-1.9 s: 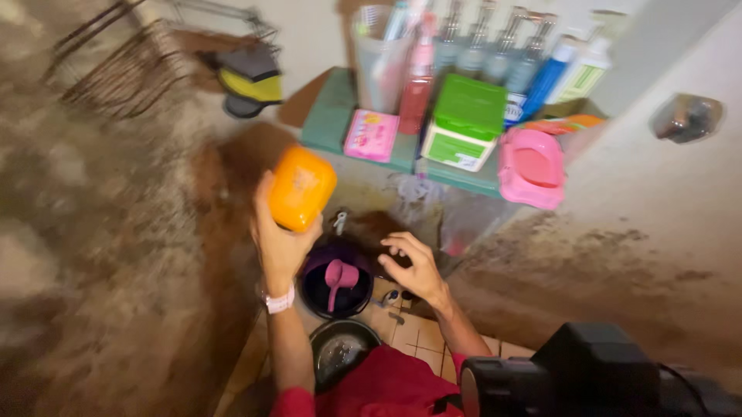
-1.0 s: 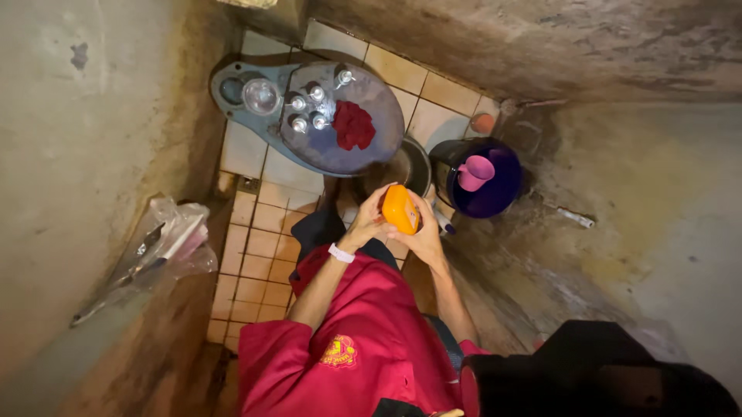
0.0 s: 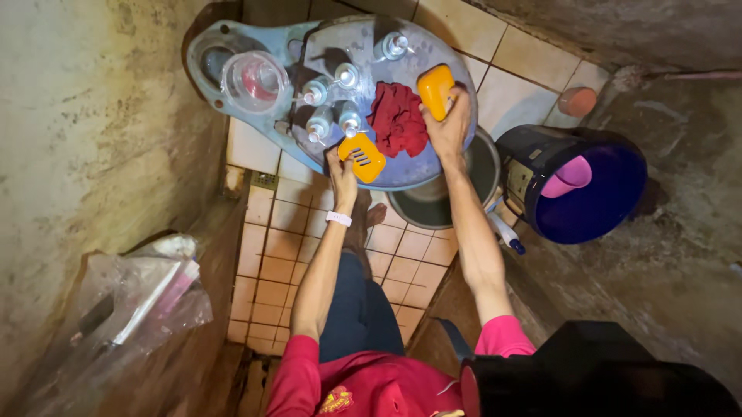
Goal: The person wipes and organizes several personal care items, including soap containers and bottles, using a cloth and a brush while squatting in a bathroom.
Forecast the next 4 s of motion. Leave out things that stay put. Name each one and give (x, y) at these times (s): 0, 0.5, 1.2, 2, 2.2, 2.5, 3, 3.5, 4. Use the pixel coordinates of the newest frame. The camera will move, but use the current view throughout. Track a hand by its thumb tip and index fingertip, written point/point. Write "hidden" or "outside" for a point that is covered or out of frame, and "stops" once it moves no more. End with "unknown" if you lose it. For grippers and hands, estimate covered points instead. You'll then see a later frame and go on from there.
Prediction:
orange soap case lid: (436, 90) (438, 126) (424, 107) (464, 11) stops
orange slotted soap case base: (362, 156) (348, 143) (385, 20) stops
thin translucent plastic bag: outside outside outside outside outside outside outside outside (524, 363)
left hand: (347, 155)/(341, 146) (338, 146)/(320, 125) (340, 152)/(318, 132) (610, 396)/(645, 406) outside outside outside outside (545, 319)/(545, 309)
right hand: (421, 109)/(449, 91) (462, 120)/(441, 111) (444, 118)/(463, 108) outside (546, 411)/(556, 406) (520, 394)/(526, 391) outside (614, 413)/outside (497, 352)/(516, 341)

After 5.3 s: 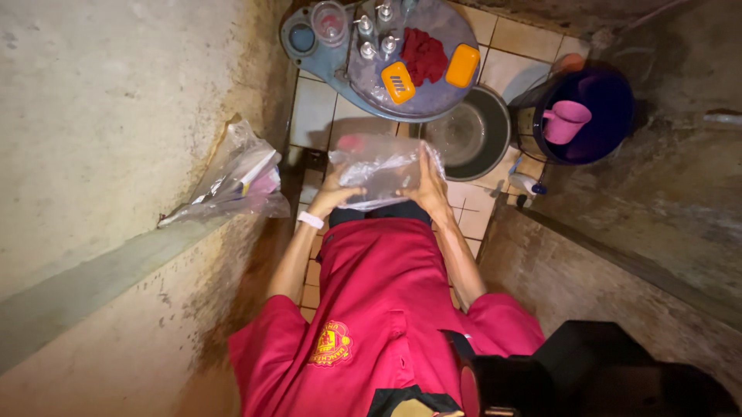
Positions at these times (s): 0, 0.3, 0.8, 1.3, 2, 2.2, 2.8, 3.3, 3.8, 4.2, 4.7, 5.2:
thin translucent plastic bag: (383, 170) (396, 166) (388, 182) (396, 184) (408, 183) (413, 187) (424, 176) (411, 185) (400, 180) (400, 185) (397, 189) (406, 210)
small pink soap piece: hidden hidden hidden hidden hidden hidden hidden hidden (396, 173) (392, 170) (394, 168) (419, 109)
left hand: (358, 192)/(348, 168) (355, 159)/(363, 154) (366, 190)/(363, 162) (372, 179)/(378, 165) (378, 167)/(394, 169) (384, 165)/(400, 166) (389, 176)/(398, 173) (386, 193)/(388, 184) (377, 188)/(382, 184) (378, 195)/(381, 189) (377, 197)/(379, 191) (384, 211)/(386, 203)
right hand: (397, 195)/(422, 140) (404, 178)/(431, 139) (412, 162)/(408, 156) (419, 185)/(417, 180) (421, 182)/(445, 160) (415, 197)/(425, 181) (408, 203)/(411, 195) (395, 209)/(402, 190) (404, 203)/(399, 189) (392, 207)/(390, 194) (394, 205)/(391, 194) (420, 138)/(420, 128)

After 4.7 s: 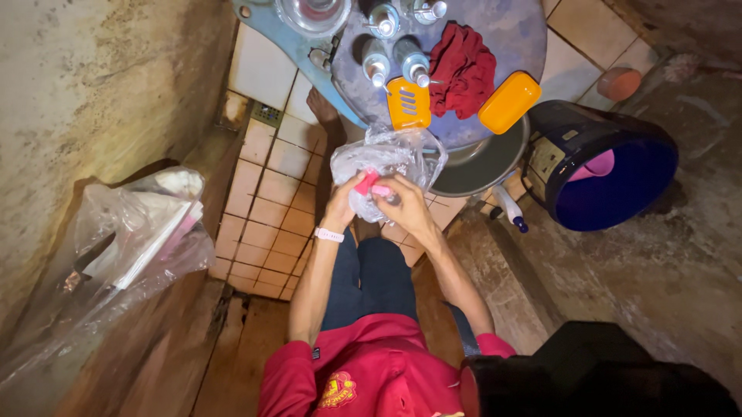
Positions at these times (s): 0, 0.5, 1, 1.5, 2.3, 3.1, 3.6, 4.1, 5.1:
thin translucent plastic bag: (386, 169) (391, 195) (386, 180) (382, 171) (377, 188) (378, 168) (384, 169) (378, 185) (376, 174)
small pink soap piece: (381, 190) (427, 120) (400, 116) stops
small pink soap piece: hidden hidden hidden (358, 196) (407, 116) (395, 104) stops
small pink soap piece: hidden hidden hidden hidden hidden (360, 187) (377, 186) (411, 97) (404, 94)
small pink soap piece: hidden hidden hidden hidden hidden hidden (361, 178) (355, 188) (391, 177)
left hand: (361, 176)/(365, 167) (366, 193)/(370, 182) (363, 181)/(365, 170) (359, 180)/(357, 171) (355, 187)/(357, 175) (351, 179)/(355, 172) (353, 178)/(362, 173) (347, 186)/(357, 184) (351, 177)/(358, 177)
right hand: (378, 197)/(376, 184) (423, 126)/(425, 114) (400, 174)/(402, 165) (360, 207)/(358, 191) (400, 123)/(407, 102) (361, 195)/(363, 176) (376, 195)/(377, 176) (411, 102)/(413, 86) (388, 179)/(390, 164)

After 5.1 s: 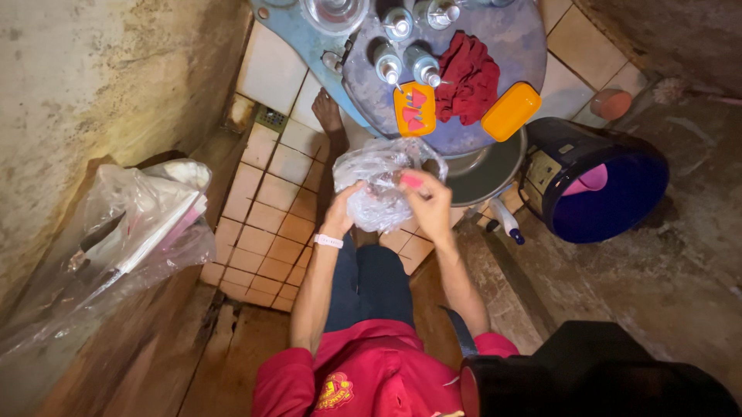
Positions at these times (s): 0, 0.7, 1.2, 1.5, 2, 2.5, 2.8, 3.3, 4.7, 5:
orange soap case lid: (511, 111) (511, 111) (511, 111) (511, 111) (511, 111) (511, 111) (511, 111) (511, 111) (457, 134) (442, 120)
thin translucent plastic bag: (385, 183) (396, 202) (395, 216) (406, 232) (357, 228) (312, 151) (213, 137) (253, 174) (238, 197) (238, 197)
small pink soap piece: (410, 181) (431, 106) (431, 106) (431, 106) (431, 106) (431, 106) (431, 106) (431, 106) (431, 106) hidden
left hand: (360, 184)/(366, 186) (364, 200)/(370, 200) (377, 197)/(374, 178) (386, 226)/(391, 196) (348, 197)/(343, 179) (289, 184)/(261, 158) (240, 167)/(235, 156) (257, 207)/(252, 199) (454, 140)/(447, 131) (422, 139)/(417, 124)
right hand: (402, 187)/(404, 172) (458, 140)/(460, 124) (420, 223)/(427, 199) (418, 228)/(420, 209) (392, 238)/(412, 202) (340, 143)/(361, 108) (253, 122)/(258, 79) (227, 182)/(224, 174) (451, 153)/(467, 143) (429, 156)/(441, 126)

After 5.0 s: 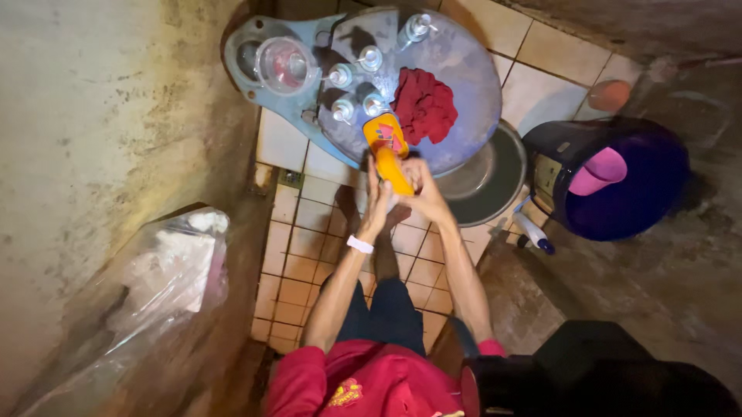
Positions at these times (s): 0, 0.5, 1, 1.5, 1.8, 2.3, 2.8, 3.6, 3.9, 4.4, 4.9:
orange soap case lid: (393, 170) (417, 147) (426, 157) (393, 157) (397, 158) (408, 181) (439, 182) (479, 135) (492, 107) (483, 106) (483, 106)
orange slotted soap case base: (386, 134) (396, 160) (396, 160) (384, 161) (387, 163) (402, 186) (434, 188) (478, 138) (493, 108) (483, 109) (483, 109)
red cloth: (424, 105) (424, 105) (424, 105) (424, 105) (424, 105) (424, 105) (424, 105) (424, 105) (495, 86) (493, 133) (471, 102)
left hand: (386, 182)/(381, 165) (375, 166)/(370, 153) (379, 166)/(375, 156) (372, 164)/(375, 150) (380, 167)/(376, 152) (401, 189)/(392, 166) (428, 188)/(427, 154) (470, 138)/(457, 108) (450, 115)/(470, 85) (460, 163)/(450, 139) (414, 205)/(392, 184)
right hand: (394, 199)/(404, 166) (416, 162)/(423, 136) (414, 179)/(438, 145) (389, 175)/(408, 144) (388, 177)/(407, 146) (396, 207)/(418, 172) (431, 214)/(448, 191) (493, 143)/(503, 128) (510, 111)/(515, 102) (481, 146)/(489, 133) (436, 134)/(448, 100)

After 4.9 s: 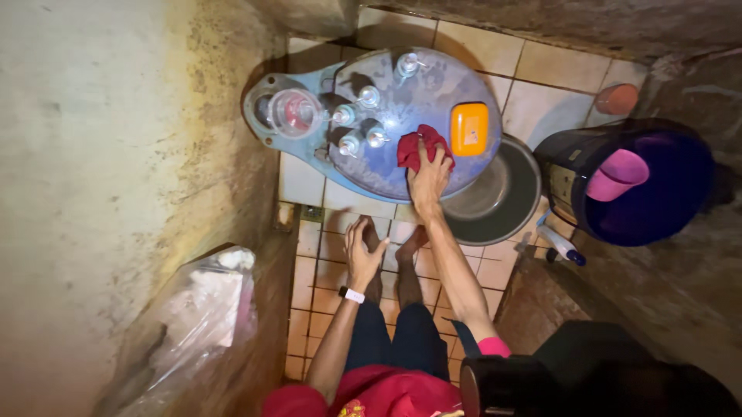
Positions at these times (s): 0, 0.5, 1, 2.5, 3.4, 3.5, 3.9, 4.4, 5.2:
red cloth: (422, 149) (424, 211) (435, 216) hidden (602, 234) (602, 234) hidden hidden hidden
left hand: (388, 239)/(366, 218) (376, 237)/(363, 222) (449, 199)/(421, 167) (677, 282)/(673, 251) (494, 190)/(482, 147) (488, 189)/(471, 146) (663, 378)/(678, 363) outside outside
right hand: (409, 170)/(419, 139) (420, 217)/(427, 198) (424, 262)/(440, 238) unknown

